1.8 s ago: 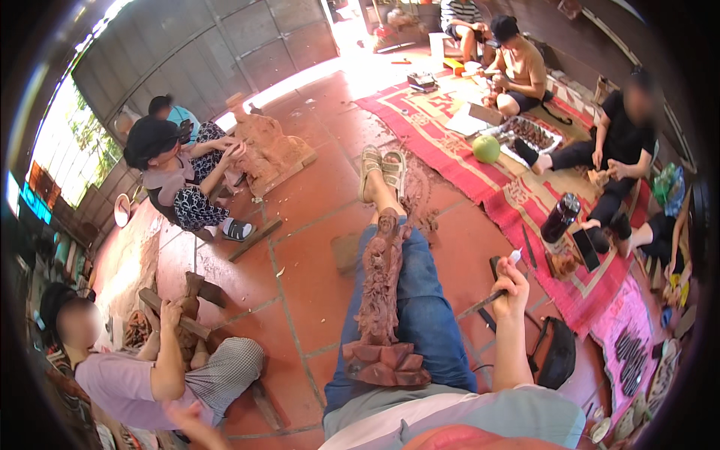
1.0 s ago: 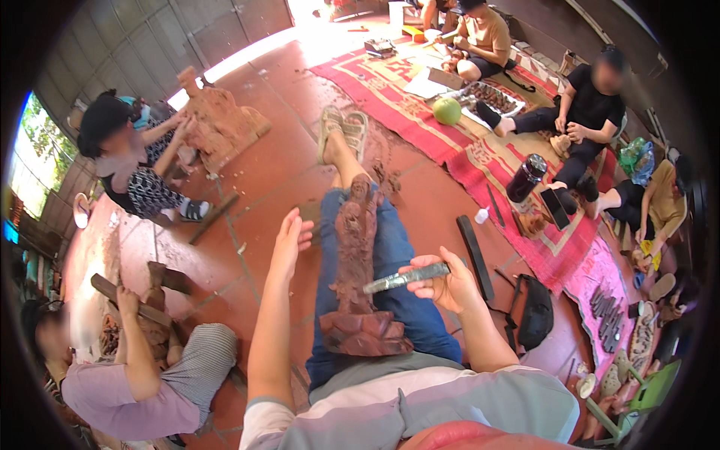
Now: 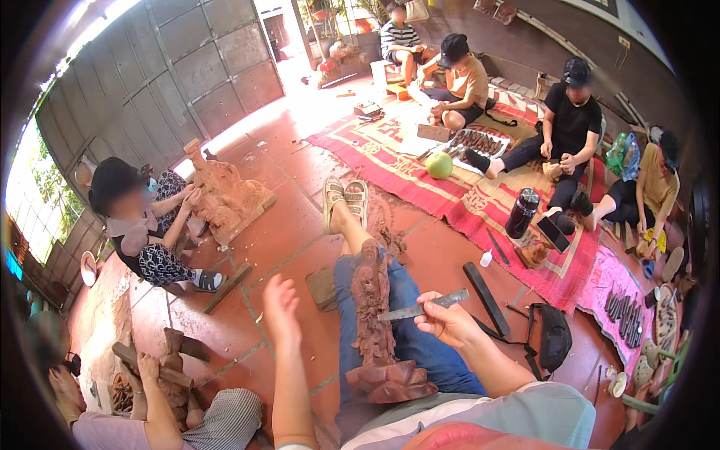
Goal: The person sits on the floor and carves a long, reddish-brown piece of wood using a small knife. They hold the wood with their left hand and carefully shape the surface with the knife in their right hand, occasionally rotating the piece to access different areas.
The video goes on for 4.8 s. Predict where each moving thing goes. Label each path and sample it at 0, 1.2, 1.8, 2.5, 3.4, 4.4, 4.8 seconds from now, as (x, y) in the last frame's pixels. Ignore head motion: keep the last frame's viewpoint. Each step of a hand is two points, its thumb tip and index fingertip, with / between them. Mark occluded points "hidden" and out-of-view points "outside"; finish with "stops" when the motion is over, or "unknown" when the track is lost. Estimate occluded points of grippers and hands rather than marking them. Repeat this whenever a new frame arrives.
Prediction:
reddish-brown carved wooden statue: (374, 324) (385, 319) (384, 322) (366, 334) (391, 309) (402, 310) (412, 318)
flat metal carving knife: (423, 306) (450, 313) (478, 302) (424, 279) (437, 239) (416, 282) (434, 286)
left hand: (273, 287)/(276, 278) (367, 270)/(391, 274) (364, 294)/(383, 294) (335, 314)/(365, 296) (365, 294)/(376, 259) (409, 337)/(365, 314) (413, 337)/(375, 310)
right hand: (432, 305)/(422, 302) (452, 308)/(440, 314) (470, 306)/(462, 305) (408, 271)/(402, 259) (406, 240)/(412, 227) (403, 301)/(394, 284) (422, 295)/(415, 288)

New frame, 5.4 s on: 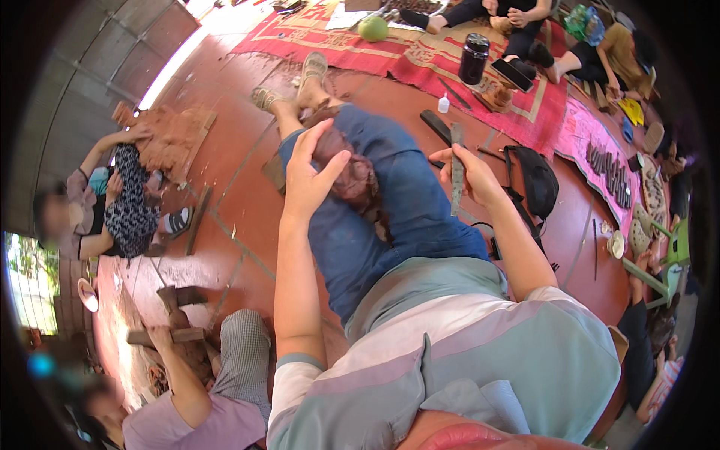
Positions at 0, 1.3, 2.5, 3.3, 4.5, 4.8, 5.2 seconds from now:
reddish-brown carved wooden statue: (347, 171) (336, 166) (342, 162) (340, 152) (354, 153) (340, 151) (347, 138)
flat metal carving knife: (457, 169) (510, 130) (510, 136) (498, 121) stops
brown rolled sandpaper stick: (491, 153) (491, 153) hidden (441, 150) (378, 150) (348, 142) (385, 147)
left hand: (341, 153)/(325, 126) (320, 178)/(298, 163) (331, 176)/(305, 161) (353, 166)/(311, 149) (317, 143)/(333, 131) (314, 149)/(328, 138) (336, 134)/(349, 128)
right hand: (457, 145)/(433, 158) (494, 145)/(496, 143) (497, 142)/(503, 145) (438, 141)/(437, 134) (384, 158)/(384, 150) (359, 147)/(358, 139) (392, 148)/(388, 141)

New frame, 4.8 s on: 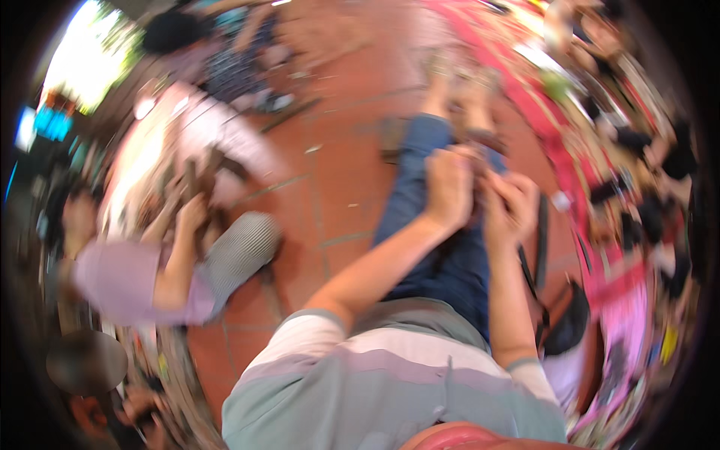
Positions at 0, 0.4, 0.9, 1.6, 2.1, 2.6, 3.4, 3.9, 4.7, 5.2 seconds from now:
reddish-brown carved wooden statue: (477, 180) (492, 176) (488, 168) (492, 181) (487, 191) (485, 182) (478, 194) stops
brown rolled sandpaper stick: (491, 180) (512, 202) (524, 167) (539, 210) (509, 219) (536, 218) (493, 202) (489, 208) (489, 179) (485, 202)
left hand: (461, 159)/(476, 159) (488, 166)/(499, 168) (484, 162)/(496, 164) (480, 170)/(492, 166) (473, 162)/(489, 162) (471, 162)/(489, 159) (462, 160)/(481, 159) (461, 161)/(481, 160) (455, 160)/(472, 157) (454, 160)/(474, 160)
right hand: (493, 190)/(498, 184) (510, 211)/(512, 203) (524, 175)/(530, 163) (531, 221)/(532, 213) (514, 228)/(515, 221) (524, 228)/(528, 216) (496, 213)/(501, 208) (494, 221)/(501, 214) (489, 203)/(496, 195) (498, 209)/(500, 204)

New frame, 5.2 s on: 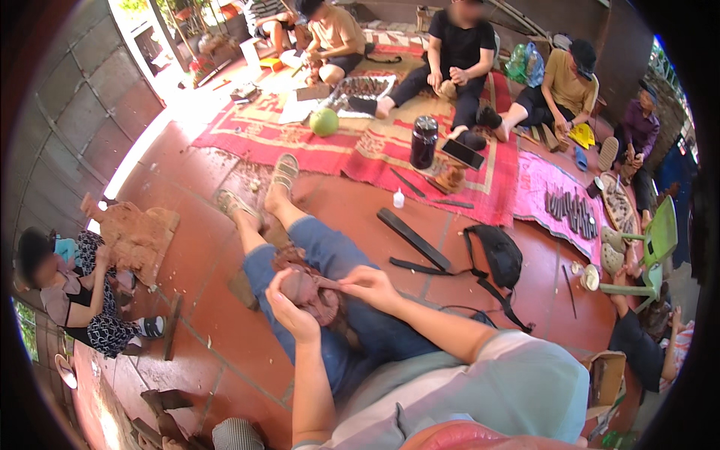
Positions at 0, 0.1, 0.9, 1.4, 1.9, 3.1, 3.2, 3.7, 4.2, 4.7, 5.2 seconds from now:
brown rolled sandpaper stick: (330, 283) (327, 261) (316, 276) (304, 285) (315, 282) (328, 285) (327, 270) (295, 287) (322, 293) (328, 303) (334, 299)
left hand: (270, 296)/(286, 275) (269, 297)/(285, 276) (267, 300)/(284, 279) (273, 298)/(284, 278) (265, 299)/(282, 279) (265, 292)/(283, 272) (267, 295)/(285, 276) (262, 296)/(287, 274) (259, 292)/(290, 270) (261, 259)/(279, 242) (269, 256)/(294, 252)
right hand: (339, 281)/(337, 277) (335, 274)/(332, 268) (332, 280)/(331, 276) (322, 295)/(315, 283) (328, 290)/(325, 280) (344, 289)/(341, 280) (341, 287)/(337, 275) (321, 295)/(319, 284) (334, 301)/(330, 292) (348, 304)/(341, 296) (345, 305)/(338, 298)

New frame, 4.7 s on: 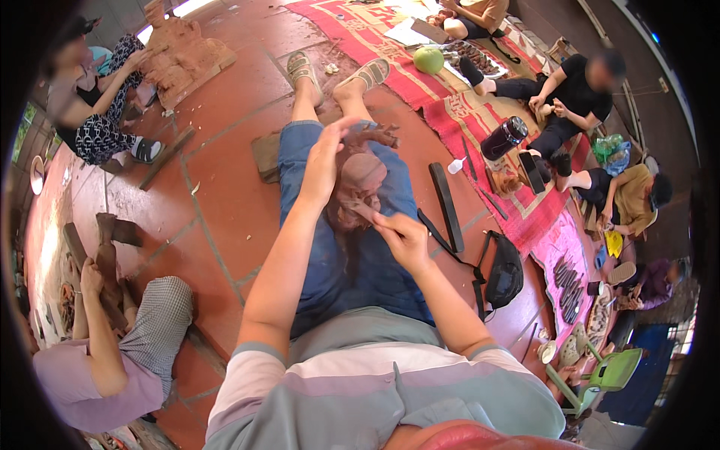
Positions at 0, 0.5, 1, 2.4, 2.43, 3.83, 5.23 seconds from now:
reddish-brown carved wooden statue: (358, 187) (359, 189) (353, 192) (334, 180) (334, 180) (351, 189) (353, 173)
brown rolled sandpaper stick: (364, 210) (378, 209) (361, 161) (345, 170) (345, 179) (387, 174) (377, 176)
left hand: (332, 125)/(356, 123) (338, 128)/(361, 142) (333, 131)/(358, 145) (315, 134)/(337, 142) (316, 134)/(337, 142) (349, 190)/(340, 144) (354, 197)/(334, 157)
right hand: (384, 223)/(384, 211) (384, 222)/(385, 211) (381, 193)/(384, 177) (365, 199)/(365, 184) (359, 199)/(359, 185) (402, 207)/(400, 190) (388, 195)/(379, 178)

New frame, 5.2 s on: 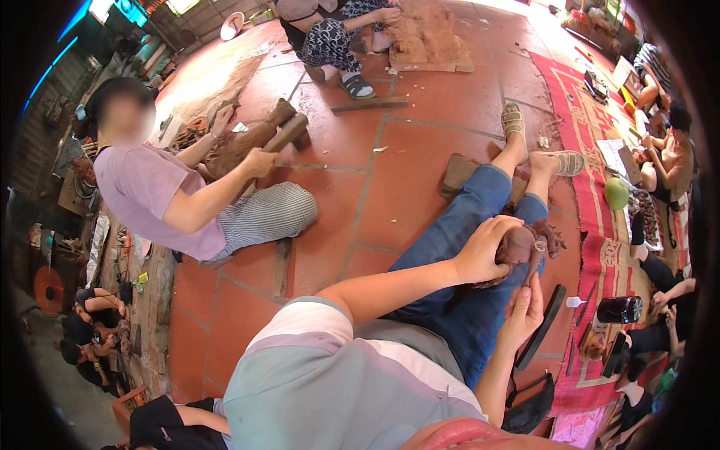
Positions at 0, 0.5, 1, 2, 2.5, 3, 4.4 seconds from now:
brown rolled sandpaper stick: (533, 264) (549, 246) (537, 262) (522, 268) (529, 231) (531, 244) (543, 290)
left hand: (506, 265)/(519, 225) (523, 268)/(529, 234) (515, 272)/(526, 234) (510, 271)/(521, 230) (513, 265)/(518, 221) (508, 261)/(515, 224) (538, 254)/(538, 243)
right hand: (528, 285)/(533, 266) (547, 269)/(550, 250) (528, 284)/(537, 262) (516, 294)/(526, 275) (525, 265)/(529, 246) (527, 275)/(533, 254) (538, 314)/(537, 307)

